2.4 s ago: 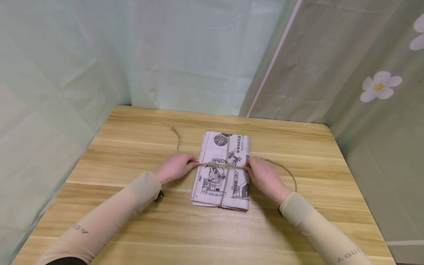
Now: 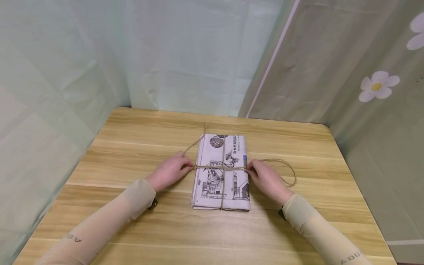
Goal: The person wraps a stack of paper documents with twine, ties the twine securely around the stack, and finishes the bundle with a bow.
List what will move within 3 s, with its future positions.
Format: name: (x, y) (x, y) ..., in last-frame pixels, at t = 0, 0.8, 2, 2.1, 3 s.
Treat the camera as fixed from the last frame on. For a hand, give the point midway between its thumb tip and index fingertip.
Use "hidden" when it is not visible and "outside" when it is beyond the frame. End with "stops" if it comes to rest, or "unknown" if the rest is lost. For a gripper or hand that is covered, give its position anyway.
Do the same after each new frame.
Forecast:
left hand: (186, 169) (179, 169) (193, 151) (195, 149) (216, 145)
right hand: (241, 172) (253, 175) (259, 150) (260, 148) (234, 136)

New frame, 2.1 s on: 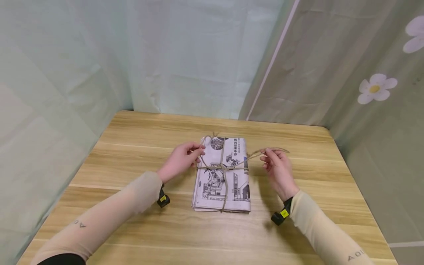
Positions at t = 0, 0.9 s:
left hand: (196, 151) (216, 147)
right hand: (260, 149) (234, 138)

